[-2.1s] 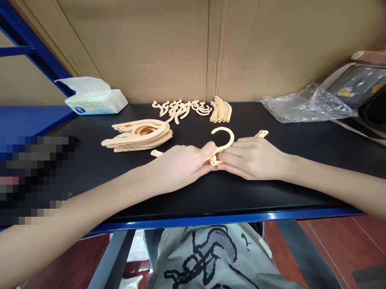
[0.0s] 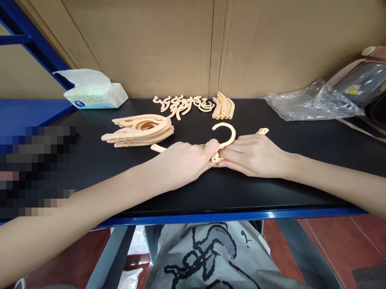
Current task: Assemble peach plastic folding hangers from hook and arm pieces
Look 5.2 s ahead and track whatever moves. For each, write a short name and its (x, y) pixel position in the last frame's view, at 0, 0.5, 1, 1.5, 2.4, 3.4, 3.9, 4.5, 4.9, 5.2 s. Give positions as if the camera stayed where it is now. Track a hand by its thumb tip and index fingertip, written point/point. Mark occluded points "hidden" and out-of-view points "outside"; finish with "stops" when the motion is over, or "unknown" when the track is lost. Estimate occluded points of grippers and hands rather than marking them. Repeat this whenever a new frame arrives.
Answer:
right hand: (219, 165)/(224, 160) (219, 165)/(226, 162) (220, 164)/(228, 163) (220, 163)/(228, 164) (221, 163)/(230, 164) (220, 164)/(230, 164) (221, 163)/(232, 165) stops

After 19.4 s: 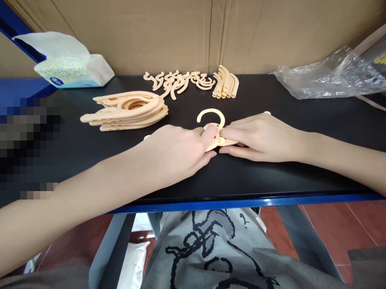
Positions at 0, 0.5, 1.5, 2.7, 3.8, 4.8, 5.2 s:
peach plastic hanger arm piece: (245, 133) (245, 134) (246, 135) (254, 138) (253, 133) (255, 130) (256, 131)
left hand: (208, 151)/(208, 137) (209, 151)/(207, 137) (211, 150)/(206, 136) (223, 144)/(207, 146) (220, 141)/(208, 146) (220, 147)/(205, 144) (223, 151)/(208, 143)
right hand: (223, 148)/(234, 149) (222, 148)/(232, 149) (222, 147)/(231, 149) (224, 155)/(250, 151) (223, 148)/(233, 145) (222, 149)/(232, 140) (224, 150)/(230, 141)

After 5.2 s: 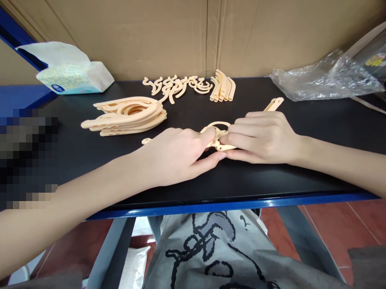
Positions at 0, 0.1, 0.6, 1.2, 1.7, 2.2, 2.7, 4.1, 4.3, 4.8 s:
peach plastic hanger arm piece: (252, 133) (252, 134) (249, 135) (246, 136) (245, 137) (245, 137) (244, 137) (245, 133) (245, 133) (248, 131)

